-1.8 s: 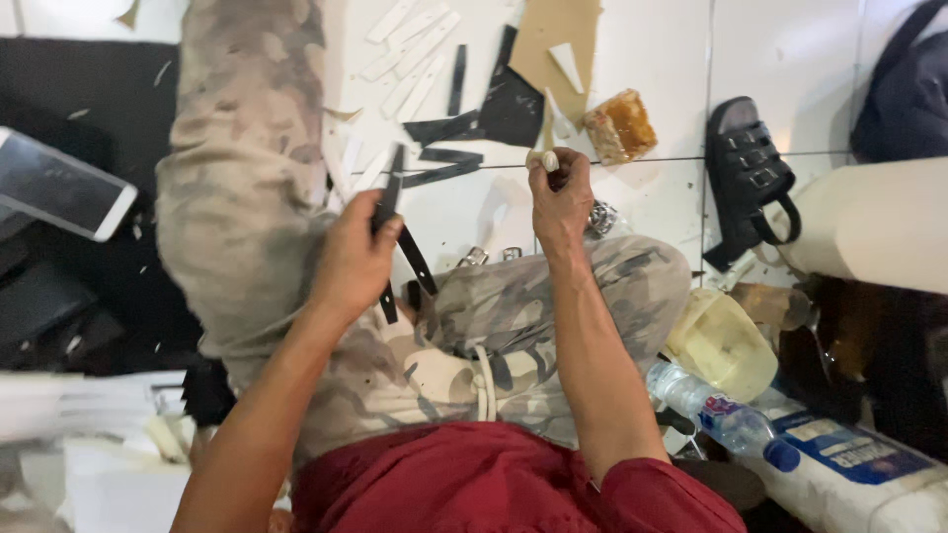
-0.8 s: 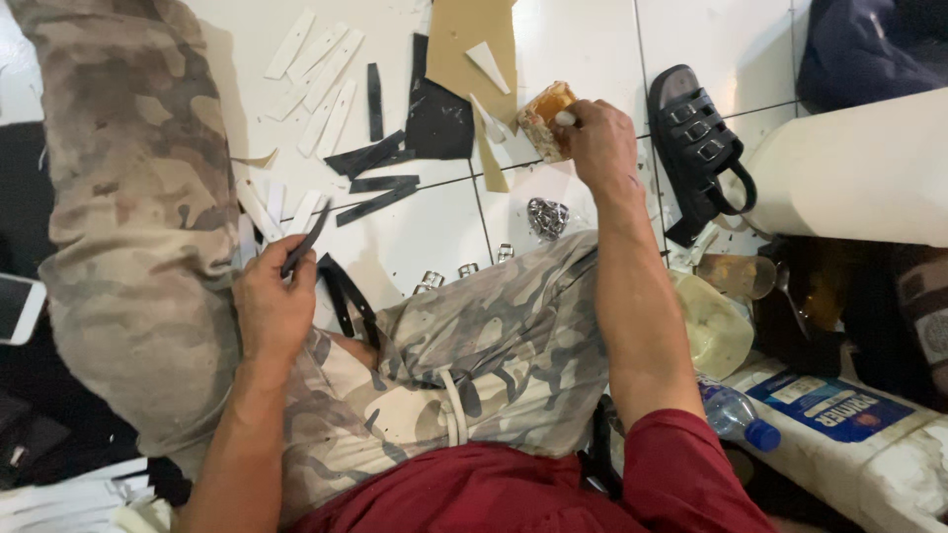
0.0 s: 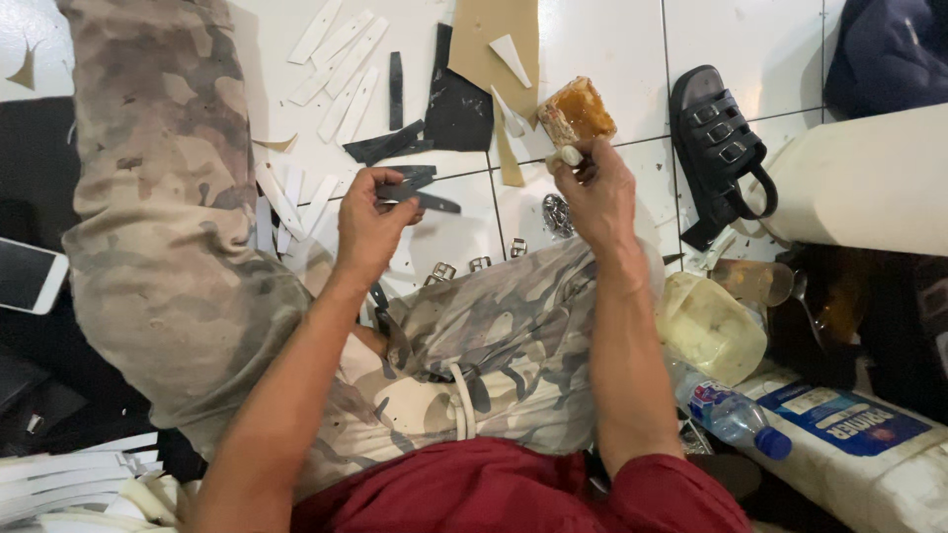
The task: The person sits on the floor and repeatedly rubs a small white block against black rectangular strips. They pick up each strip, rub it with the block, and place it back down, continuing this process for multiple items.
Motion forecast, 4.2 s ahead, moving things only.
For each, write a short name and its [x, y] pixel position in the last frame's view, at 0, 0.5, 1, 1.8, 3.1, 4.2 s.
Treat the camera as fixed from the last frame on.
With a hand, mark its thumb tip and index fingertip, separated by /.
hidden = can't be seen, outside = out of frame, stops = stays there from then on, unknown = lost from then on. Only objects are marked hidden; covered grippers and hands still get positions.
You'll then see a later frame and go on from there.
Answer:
small white block: [566, 157] [482, 188] [453, 209] [455, 200] [427, 215] [464, 171]
black rectangular strip: [421, 198] [445, 205] [440, 211] stops
left hand: [414, 203]/[401, 181] [429, 243]/[426, 214] [416, 275]/[421, 243] [408, 262]/[422, 243] [406, 280]/[419, 241] [405, 282]/[419, 242]
right hand: [559, 166]/[572, 149] [478, 198]/[489, 177] [450, 216]/[452, 197] [450, 207]/[458, 189] [429, 227]/[425, 206] [463, 179]/[468, 158]

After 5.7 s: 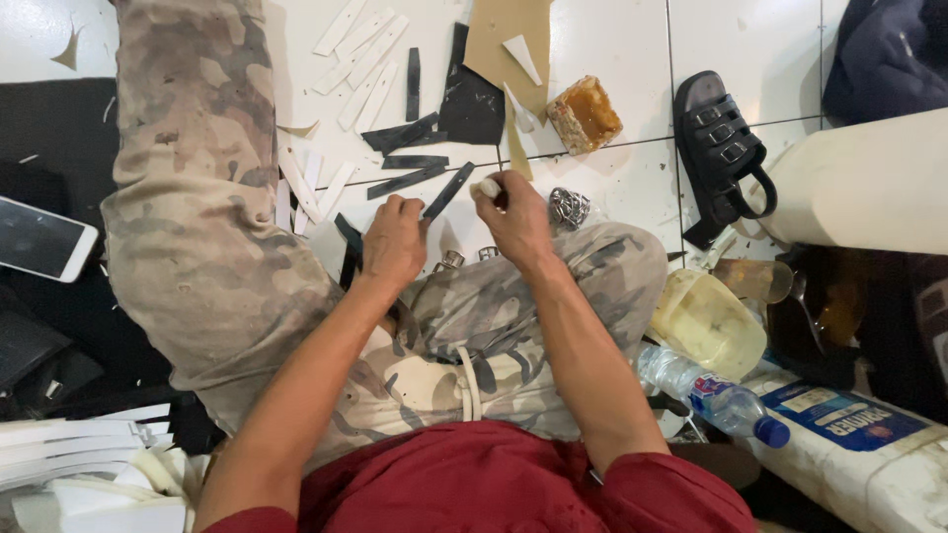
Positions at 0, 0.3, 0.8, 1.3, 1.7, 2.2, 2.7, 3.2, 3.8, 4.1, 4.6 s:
small white block: [486, 188] [504, 166] [532, 154] [527, 153] [522, 154] [521, 153] [598, 110] [591, 113] [605, 133] [585, 150] [558, 155]
black rectangular strip: [447, 194] [452, 192] [445, 182] [427, 99] [436, 107] stops
black rectangular strip: [348, 234] [348, 234] [348, 234] [348, 234] [348, 234] [348, 234] [366, 227] [384, 220] [435, 203] [452, 190] [466, 198]
left hand: [427, 221]/[422, 209] [434, 225]/[424, 215] [435, 193]/[437, 182] [422, 107]/[419, 92] [435, 147]/[424, 128] [451, 176]/[442, 164] [375, 246]/[350, 228] [383, 236]/[374, 231] [438, 216]/[434, 202] [443, 209]/[436, 196] [435, 231]/[432, 220]
right hand: [474, 195]/[488, 180] [494, 168]/[509, 160] [523, 154]/[534, 151] [519, 154]/[529, 149] [514, 156]/[525, 151] [513, 155]/[524, 150] [588, 118]/[608, 109] [591, 126]/[596, 111] [600, 141]/[613, 137] [577, 162]/[590, 152] [553, 165]/[557, 158]

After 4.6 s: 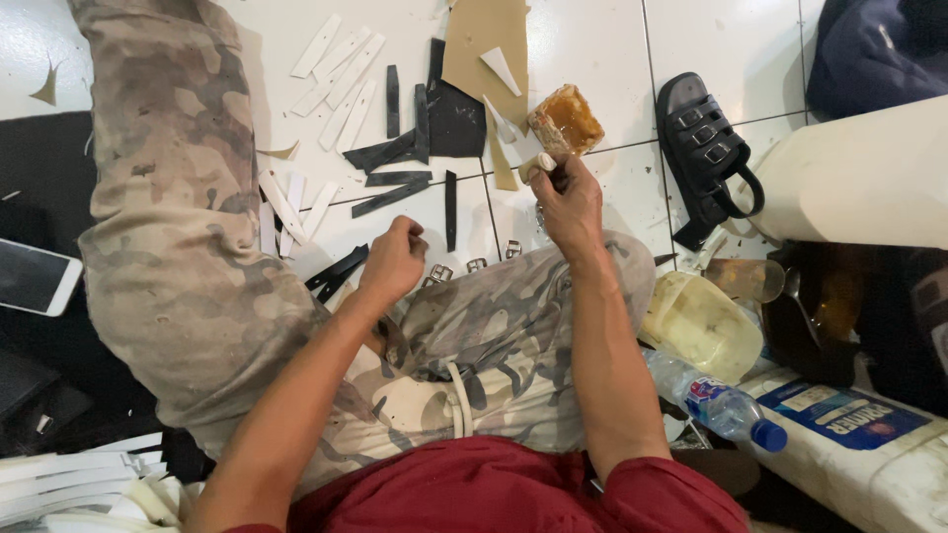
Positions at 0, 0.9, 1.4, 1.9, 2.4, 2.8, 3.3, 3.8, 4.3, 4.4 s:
small white block: [539, 164] [532, 162] [470, 191] [421, 225] [413, 230] [405, 235] [438, 206] [413, 225] [408, 231] [417, 222]
black rectangular strip: [450, 210] [451, 217] [423, 216] [420, 224] [417, 222] [420, 221] [413, 228] [405, 236] [415, 222] [414, 226]
left hand: [421, 244]/[417, 234] [440, 230]/[442, 230] [413, 266]/[414, 240] [402, 286]/[412, 258] [401, 291]/[403, 271] [401, 293]/[403, 274] [401, 294]/[402, 278] [396, 294]/[399, 274] [397, 299]/[402, 281] [402, 297]/[402, 283]
right hand: [534, 174]/[539, 167] [527, 168]/[536, 155] [463, 204]/[473, 179] [423, 237]/[421, 216] [415, 243]/[414, 223] [410, 246]/[407, 226] [443, 217]/[443, 198] [417, 237]/[416, 218] [408, 242]/[414, 227] [421, 233]/[424, 219]

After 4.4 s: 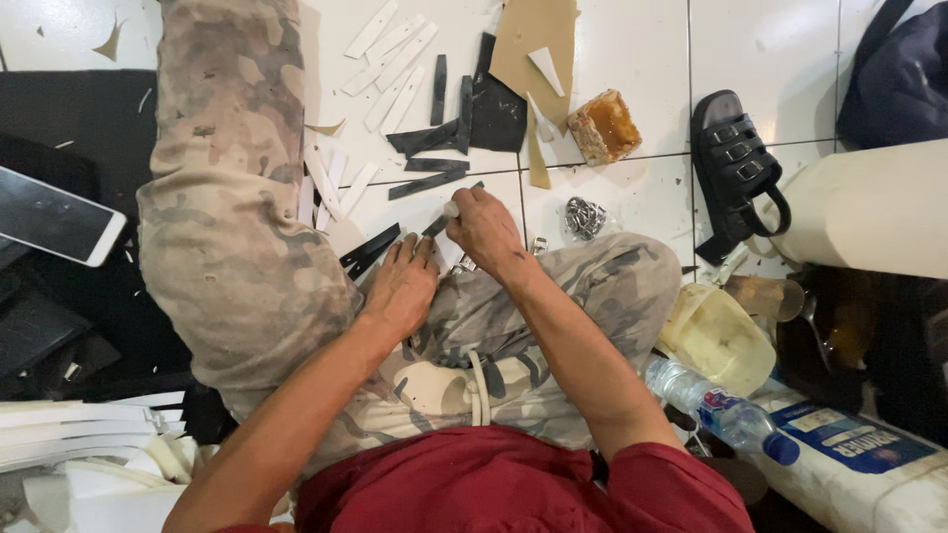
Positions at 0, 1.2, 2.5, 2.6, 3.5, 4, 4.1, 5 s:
small white block: [452, 209] [443, 246] [638, 122] [638, 123] [638, 121] [626, 121] [623, 120] [626, 141]
black rectangular strip: [450, 212] [463, 203] [425, 149] [427, 148] [405, 148] stops
black rectangular strip: [370, 244] [370, 244] [370, 244] [370, 244] [370, 244] [392, 239] [393, 237] [436, 216]
left hand: [431, 281]/[432, 267] [433, 225]/[446, 218] [399, 179]/[399, 166] [400, 180]/[397, 171] [377, 174]/[374, 153] [384, 253]/[373, 236] [385, 252]/[374, 236] [435, 206]/[438, 199]
right hand: [454, 220]/[458, 206] [445, 263]/[447, 245] [628, 134]/[643, 123] [628, 135]/[643, 124] [627, 133]/[642, 122] [620, 132]/[630, 118] [621, 133]/[629, 117] [621, 154]/[635, 144]

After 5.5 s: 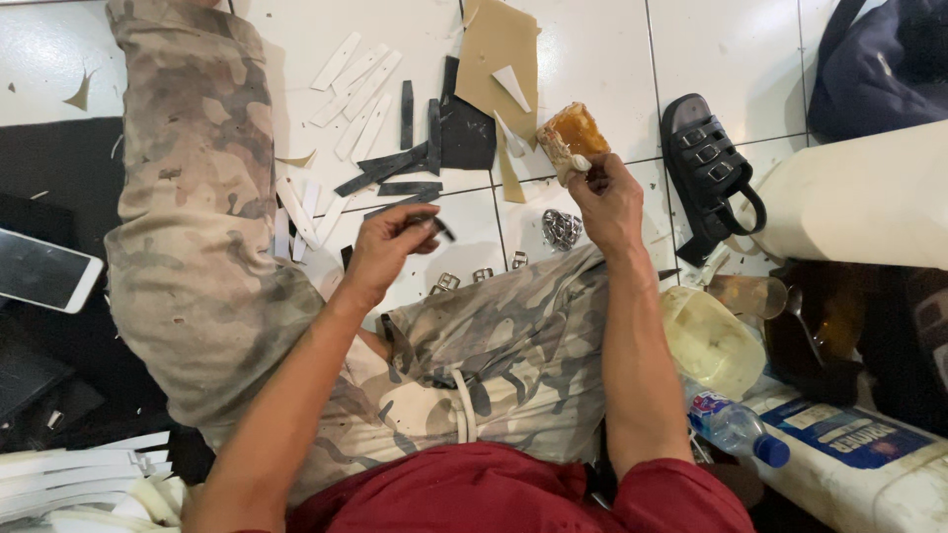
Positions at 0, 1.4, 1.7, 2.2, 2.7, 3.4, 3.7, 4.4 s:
small white block: [578, 164] [436, 227] [454, 211] [453, 207] [463, 198] [485, 184] [478, 189] [415, 258]
left hand: [434, 225]/[437, 210] [423, 282]/[418, 248] [419, 285]/[419, 249] [414, 290]/[419, 248] [415, 288]/[419, 248] [416, 288]/[417, 249] [417, 287]/[417, 250] [392, 250]/[408, 230]
right hand: [572, 178]/[583, 164] [436, 239]/[437, 220] [458, 222]/[458, 203] [455, 224]/[455, 203] [465, 212]/[469, 193] [481, 198]/[491, 183] [476, 202]/[485, 183] [421, 270]/[420, 249]

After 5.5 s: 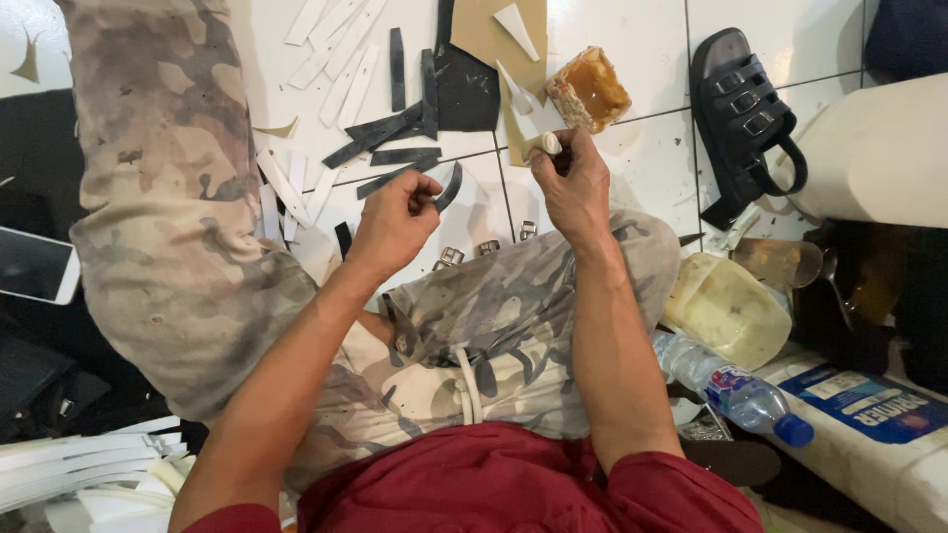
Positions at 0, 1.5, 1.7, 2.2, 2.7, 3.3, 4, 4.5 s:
small white block: [545, 144] [590, 88] [612, 77] [602, 127] [492, 176] [456, 188] [430, 206] [437, 198]
black rectangular strip: [447, 190] [432, 114] stops
black rectangular strip: [344, 240] [341, 236] [347, 234] [414, 242] [455, 206] [434, 203] [440, 194] [440, 194]
left hand: [429, 210]/[438, 196] [352, 253]/[327, 244] [335, 257]/[329, 242] [409, 245]/[414, 236] [434, 229]/[432, 199] [416, 248]/[416, 224] [412, 260]/[416, 223] [407, 266]/[416, 224]
right hand: [536, 154]/[548, 143] [595, 104]/[599, 85] [611, 87]/[617, 75] [596, 139]/[613, 130] [483, 186]/[494, 165] [454, 200]/[458, 179] [436, 216]/[436, 196] [443, 210]/[443, 190]

